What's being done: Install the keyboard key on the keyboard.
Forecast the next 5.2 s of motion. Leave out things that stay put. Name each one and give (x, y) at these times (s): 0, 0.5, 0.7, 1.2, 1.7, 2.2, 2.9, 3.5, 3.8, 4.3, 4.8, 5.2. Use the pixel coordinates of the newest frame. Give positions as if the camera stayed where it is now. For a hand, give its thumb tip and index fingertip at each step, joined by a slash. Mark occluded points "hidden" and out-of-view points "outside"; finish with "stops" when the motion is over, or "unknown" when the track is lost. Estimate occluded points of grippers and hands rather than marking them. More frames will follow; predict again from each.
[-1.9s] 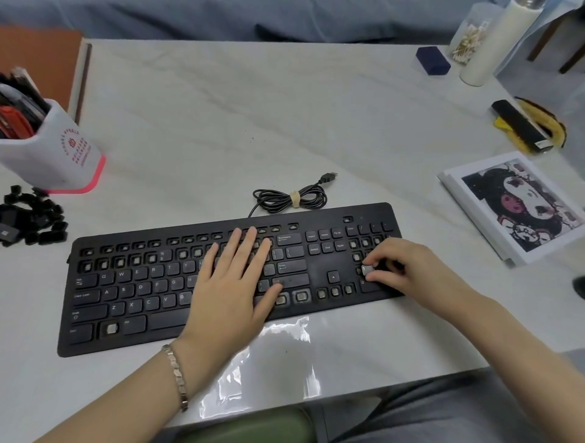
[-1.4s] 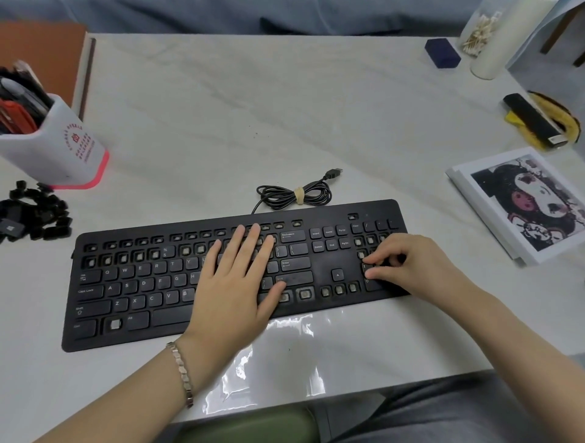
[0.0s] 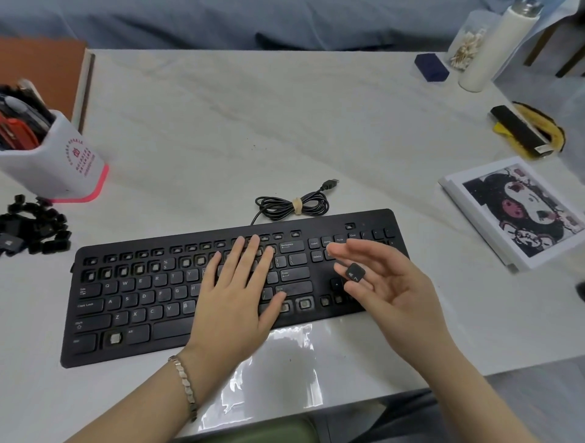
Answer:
black number-row keycap: (355, 272) (342, 279) (311, 281) (225, 261) (208, 249) (202, 259) (199, 260) (173, 263) stops
black arrow keycap: (72, 269) (72, 269) (72, 269) (72, 269) (72, 269) (72, 269) (72, 269) (72, 269) (61, 272) outside (46, 277) (197, 279)
left hand: (281, 280)/(265, 253) (279, 288)/(265, 252) (262, 285)/(258, 256) (134, 281)/(130, 253) (134, 282)/(130, 258) (134, 282)/(129, 258) (135, 284)/(129, 257) (57, 269)/(69, 244) (75, 267)/(77, 266) outside (43, 278)/(72, 262) (197, 284)/(200, 278)
right hand: (345, 283)/(341, 245) (327, 289)/(321, 274) (302, 289)/(298, 280) (225, 265)/(211, 260) (205, 253)/(192, 240) (197, 265)/(190, 250) (196, 274)/(203, 256) (196, 243)/(199, 232) (201, 246)/(197, 230) (201, 246)/(195, 231) (199, 248)/(193, 230) (189, 297)/(184, 270)

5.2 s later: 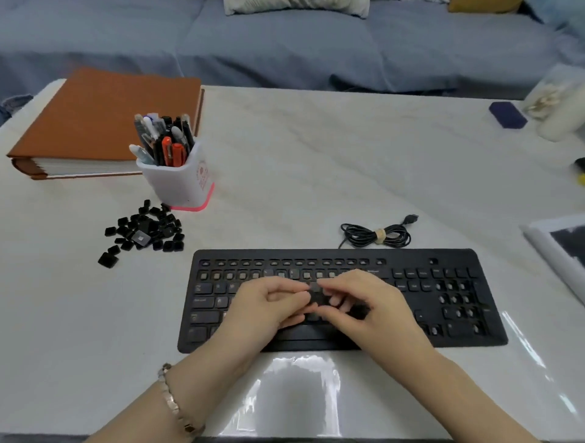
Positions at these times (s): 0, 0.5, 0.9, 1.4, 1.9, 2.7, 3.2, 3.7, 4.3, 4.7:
black arrow keycap: (315, 291) (428, 316) (413, 331) (410, 331) (411, 332) hidden hidden hidden hidden hidden
black numpad decimal keycap: hidden hidden hidden hidden hidden hidden (150, 268) (135, 275) (125, 262) (175, 269)
black numpad 6 keycap: hidden hidden hidden hidden hidden hidden (180, 244) (195, 248) (217, 255) (236, 260)
left hand: (305, 296)/(309, 291) (369, 303)/(383, 308) (328, 300)/(312, 278) (327, 300)/(311, 277) (329, 299)/(312, 275) (161, 263)/(161, 245) (154, 269)/(154, 268) (130, 278)/(140, 265) (138, 267)/(127, 250) (186, 278)/(177, 261)
right hand: (311, 306)/(305, 282) (415, 324)/(414, 306) (411, 339)/(402, 321) (410, 332)/(408, 326) (411, 338)/(406, 318) (210, 241)/(205, 231) (177, 250)/(178, 237) (190, 240)/(172, 237) (171, 224)/(166, 224) (237, 265)/(225, 251)

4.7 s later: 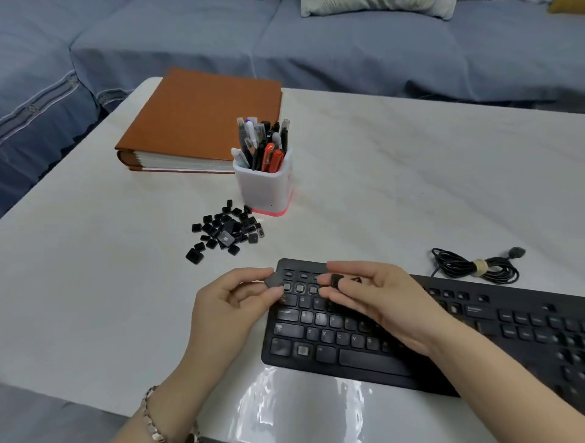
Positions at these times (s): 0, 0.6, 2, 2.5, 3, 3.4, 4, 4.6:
black numpad decimal keycap: (274, 280) (369, 320) (453, 345) (455, 345) (481, 334) hidden hidden hidden
black numpad 6 keycap: (336, 280) (452, 338) outside outside outside outside outside outside
black numpad 5 keycap: (356, 281) (490, 350) outside outside outside outside hidden hidden
left hand: (283, 291)/(278, 273) (374, 331)/(376, 316) (468, 359)/(462, 343) (465, 352)/(468, 342) (491, 335)/(516, 342) (519, 341)/(546, 362) (582, 374)/outside (491, 359)/(472, 308)
right hand: (337, 285)/(325, 269) (442, 350)/(436, 318) outside outside (576, 379)/(576, 362) outside outside/(576, 366) outside

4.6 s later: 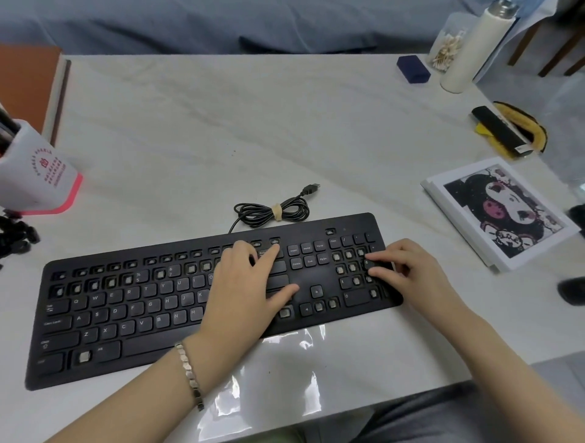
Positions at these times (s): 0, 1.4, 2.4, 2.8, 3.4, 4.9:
black numpad decimal keycap: hidden (272, 267) (375, 291) stops
left hand: (292, 292)/(271, 252) (272, 272)/(285, 254) (285, 288)/(273, 257) stops
right hand: (367, 269)/(361, 255) (358, 269)/(350, 254) (376, 287)/(376, 286) (376, 292)/(367, 287) (374, 291)/(368, 287) (375, 280)/(371, 281)

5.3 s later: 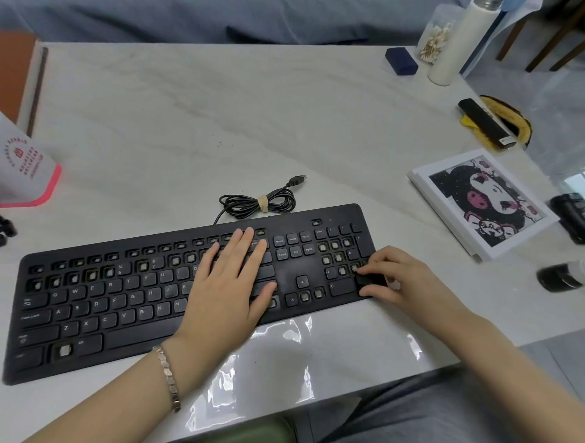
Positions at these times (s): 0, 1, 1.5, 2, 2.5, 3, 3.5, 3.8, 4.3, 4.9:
black numpad 5 keycap: hidden hidden hidden (381, 279) (351, 265) (369, 272) (358, 262) (359, 255) (345, 254) (342, 257)
right hand: (359, 287)/(353, 270) (358, 289)/(352, 271) (360, 293)/(360, 274) (375, 286)/(358, 260) (346, 275)/(343, 246) (355, 274)/(357, 256) (353, 266)/(359, 257) (356, 262)/(358, 244) (343, 259)/(336, 247) (339, 263)/(333, 251)

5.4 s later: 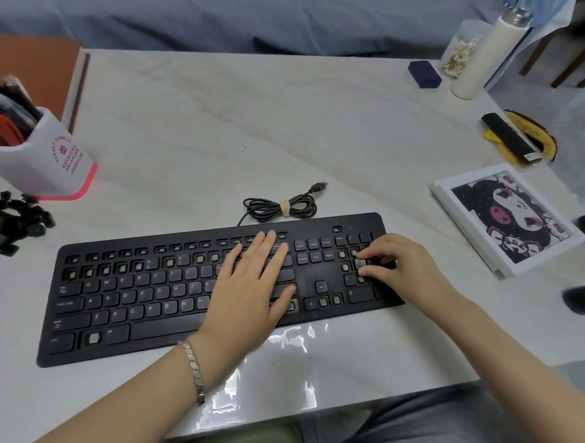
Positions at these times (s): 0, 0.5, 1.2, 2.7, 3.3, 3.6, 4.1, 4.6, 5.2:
black Windows logo keycap: hidden hidden outside outside outside outside (28, 297) (41, 334) (11, 355)
small bunch of black keycaps: hidden hidden hidden hidden (39, 231) (94, 260) (162, 285) hidden hidden
left hand: (289, 281)/(277, 250) (289, 282)/(278, 250) (256, 267)/(264, 254) outside outside (64, 276)/(46, 268) (128, 307)/(114, 286) (41, 323)/(34, 308) (66, 338)/(42, 305)
right hand: (357, 269)/(353, 254) (358, 265)/(355, 257) (310, 254)/(303, 244) (21, 256)/(31, 255) (22, 252)/(0, 243) (51, 282)/(46, 263) (122, 310)/(113, 287) (111, 327)/(113, 304) (77, 336)/(90, 319)

